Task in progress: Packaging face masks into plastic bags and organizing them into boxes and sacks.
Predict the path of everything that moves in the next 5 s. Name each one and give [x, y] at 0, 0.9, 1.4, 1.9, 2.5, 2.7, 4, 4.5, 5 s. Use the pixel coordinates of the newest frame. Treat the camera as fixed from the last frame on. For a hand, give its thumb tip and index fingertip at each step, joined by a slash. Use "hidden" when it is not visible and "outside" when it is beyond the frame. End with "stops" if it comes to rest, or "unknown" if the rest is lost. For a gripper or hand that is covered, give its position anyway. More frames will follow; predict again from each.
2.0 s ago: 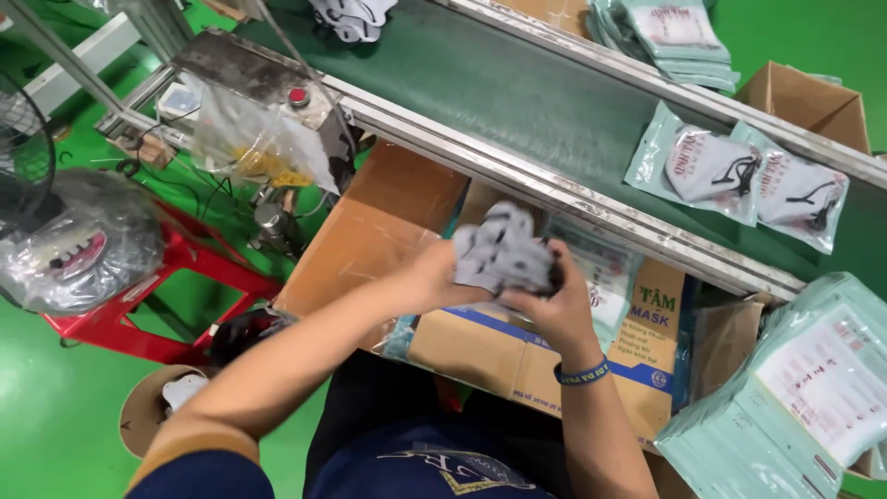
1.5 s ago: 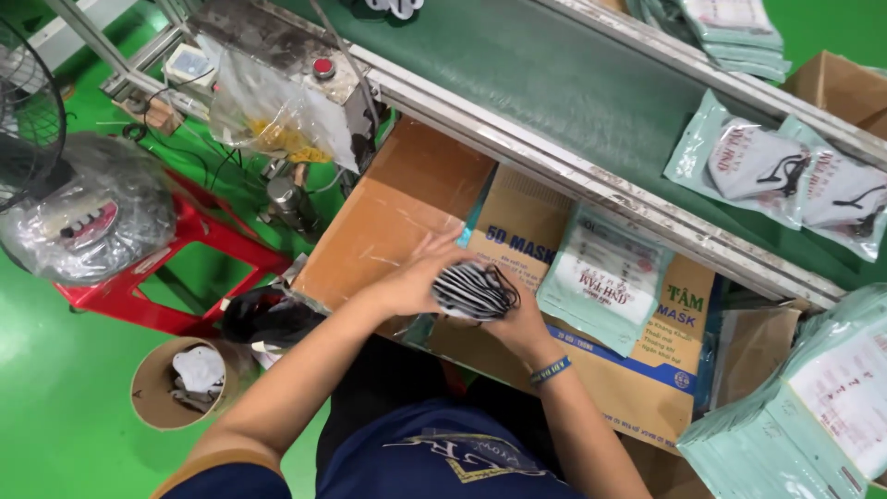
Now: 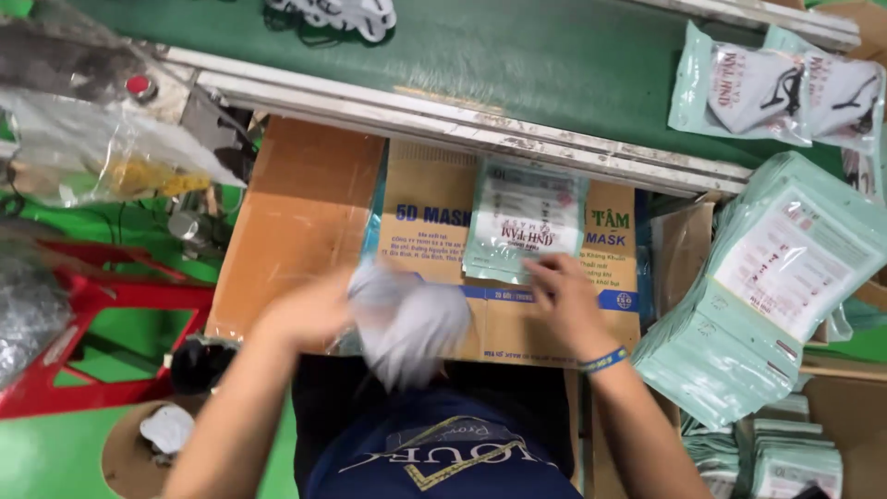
stack of grey face masks: [406, 324] [473, 368] [454, 283] hidden hidden hidden [563, 262] [701, 86] [701, 86]
stack of grey face masks: [340, 14] [340, 14] [340, 14] [340, 14] [340, 14] [340, 14] [340, 14] [331, 8] outside
mint green plastic mask bag: [524, 226] [518, 254] [508, 284] [431, 409] [480, 376] [483, 352] [553, 294] [718, 104] [718, 104]
left hand: [385, 321]/[396, 293] [475, 351]/[500, 304] [451, 279]/[454, 260] [487, 386]/[500, 367] [437, 344]/[436, 315] [420, 317]/[417, 310] [501, 235]/[509, 202] [342, 21]/outside outside
right hand: [526, 293]/[515, 270] [525, 260]/[508, 250] [466, 298]/[470, 256] [467, 373]/[469, 320] [476, 351]/[479, 344] [474, 349]/[479, 342] [647, 295]/[654, 273] unknown

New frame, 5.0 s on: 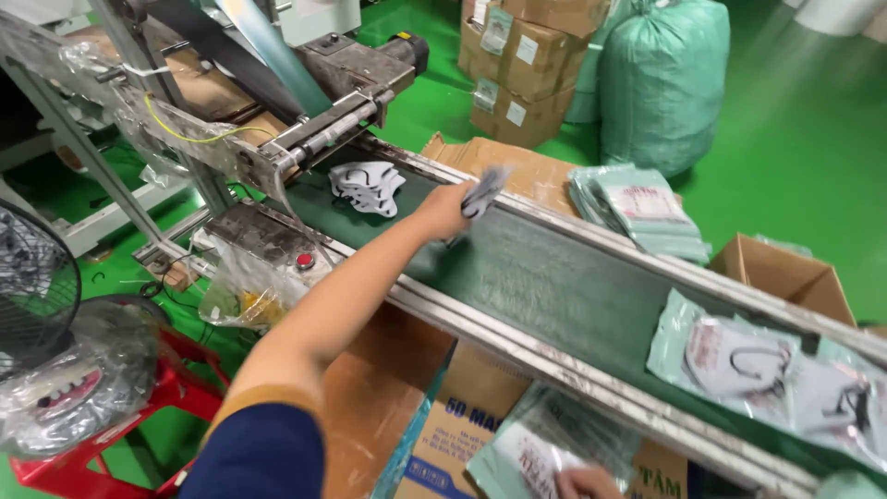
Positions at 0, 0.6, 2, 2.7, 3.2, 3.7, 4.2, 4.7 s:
stack of grey face masks: [478, 198] [452, 461] [427, 474] [469, 478] [423, 462] outside [466, 481] outside
mint green plastic mask bag: [547, 450] [547, 450] [547, 450] [547, 450] [544, 444] [559, 433] outside outside
left hand: [470, 216]/[475, 194] [412, 468]/[413, 347] [416, 479]/[423, 425] outside/[432, 441] [419, 487]/[438, 456] outside [454, 470]/[470, 450] outside

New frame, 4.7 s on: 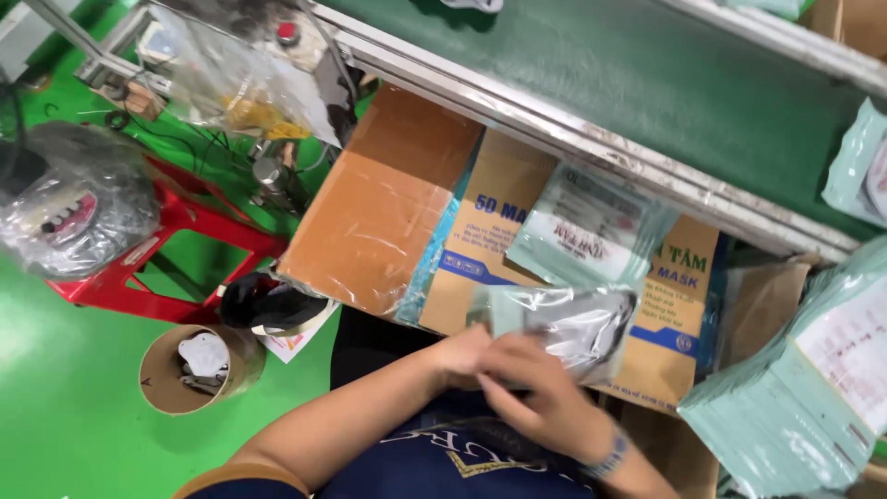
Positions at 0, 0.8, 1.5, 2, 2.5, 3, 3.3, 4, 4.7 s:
stack of grey face masks: [571, 330] [535, 377] [550, 385] [736, 109] stops
stack of grey face masks: [474, 4] [474, 4] [474, 4] [474, 4] outside [548, 211] [510, 266] [472, 290] [489, 305]
mint green plastic mask bag: [557, 330] [539, 366] [557, 378] [720, 107] stops
left hand: [516, 346]/[536, 333] [524, 350]/[525, 336] [526, 350]/[504, 336] [538, 71]/[552, 9] outside [503, 238]/[494, 133] [496, 303]/[503, 231] [473, 322]/[472, 243] [497, 291]/[493, 280]
right hand: [499, 360]/[495, 321] [560, 354]/[554, 343] [618, 351]/[612, 344] unknown

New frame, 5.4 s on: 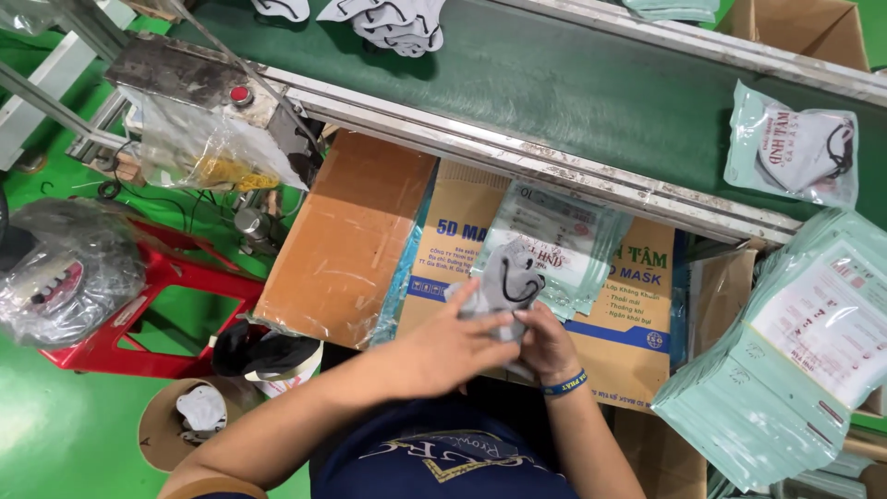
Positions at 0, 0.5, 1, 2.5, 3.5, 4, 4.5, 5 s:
stack of grey face masks: [507, 288] [488, 292] [457, 322] [499, 360] [495, 382] [491, 397] [496, 396] [496, 382]
mint green plastic mask bag: [552, 243] [552, 243] [552, 243] [514, 261] [449, 400] [482, 386] [485, 386] [494, 375]
left hand: [477, 359]/[508, 348] [463, 289]/[452, 252] [461, 320]/[466, 276] [498, 345]/[527, 317] [538, 414]/[550, 392] [503, 356]/[502, 333] [504, 357]/[499, 346] [489, 351]/[481, 345]
right hand: [522, 311]/[504, 293] [507, 319]/[499, 297] [476, 321]/[477, 292] [554, 264]/[544, 258] [512, 394]/[506, 349] [536, 354]/[532, 344] [546, 350]/[544, 343] [558, 347]/[555, 342]

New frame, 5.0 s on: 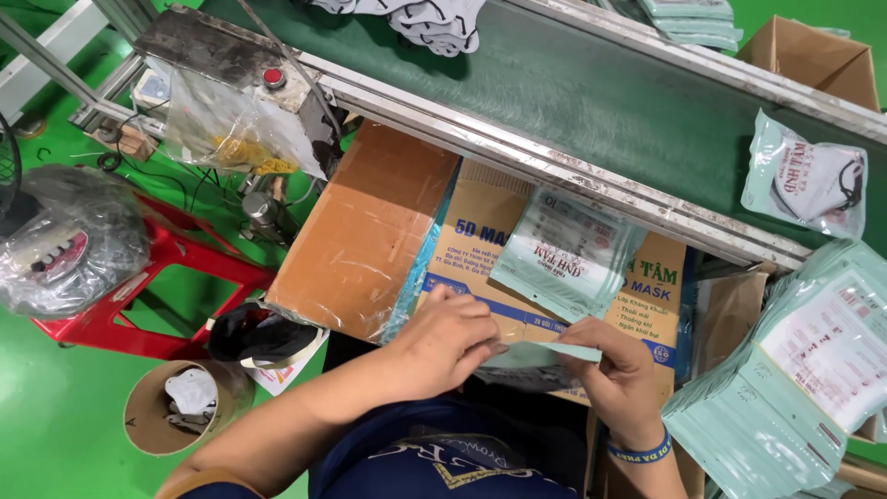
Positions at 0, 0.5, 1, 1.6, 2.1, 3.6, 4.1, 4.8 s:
stack of grey face masks: [527, 376] [707, 252] [788, 179] stops
stack of grey face masks: [432, 24] [432, 24] [422, 50] [594, 198] [483, 293] [520, 364] [518, 376] [543, 290]
mint green plastic mask bag: [534, 366] [717, 230] [811, 177] stops
mint green plastic mask bag: [568, 252] [568, 252] [568, 252] [568, 252] [568, 252] [576, 254] [571, 256] [571, 294]
left hand: [497, 352]/[490, 346] [516, 210]/[503, 180] [433, 86]/[449, 57] [540, 245]/[533, 175] [466, 322]/[478, 262] [516, 366]/[524, 321] [504, 360]/[526, 340] [512, 302]/[524, 289]
right hand: [562, 354]/[560, 349] [807, 274]/[804, 275] [806, 295]/[813, 282] [549, 267]/[584, 231] [488, 344]/[505, 279] [557, 314]/[557, 302] [542, 283]/[533, 268] [519, 319]/[531, 278]

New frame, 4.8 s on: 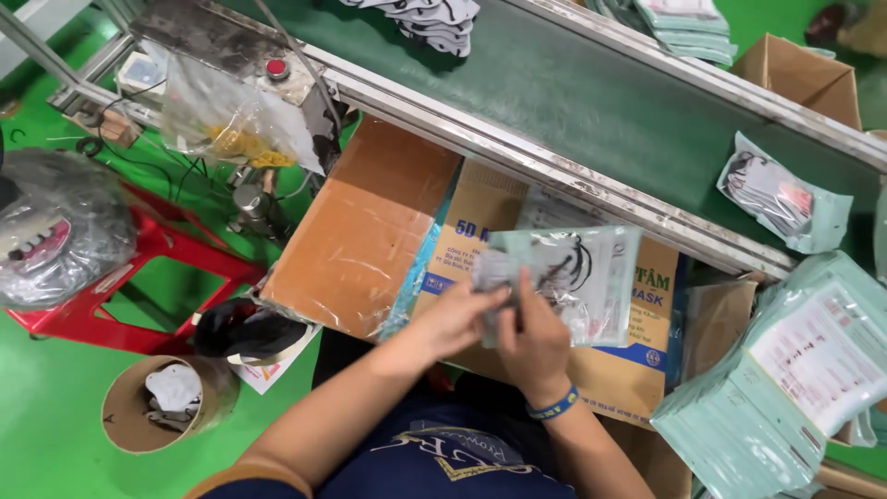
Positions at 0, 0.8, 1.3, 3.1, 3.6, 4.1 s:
stack of grey face masks: [534, 281] [554, 375] [564, 372] [745, 170] stops
stack of grey face masks: [430, 21] hidden hidden [418, 15] [582, 180] [501, 315]
mint green plastic mask bag: [561, 286] [559, 364] [564, 362] [765, 176] stops
left hand: [502, 292]/[514, 279] [519, 357]/[520, 337] [514, 352]/[511, 343] [440, 32]/[451, 20] [538, 259]/[552, 168] [476, 339]/[494, 253]
right hand: [508, 309]/[521, 268] [540, 358]/[537, 347] [583, 353]/[578, 346] unknown

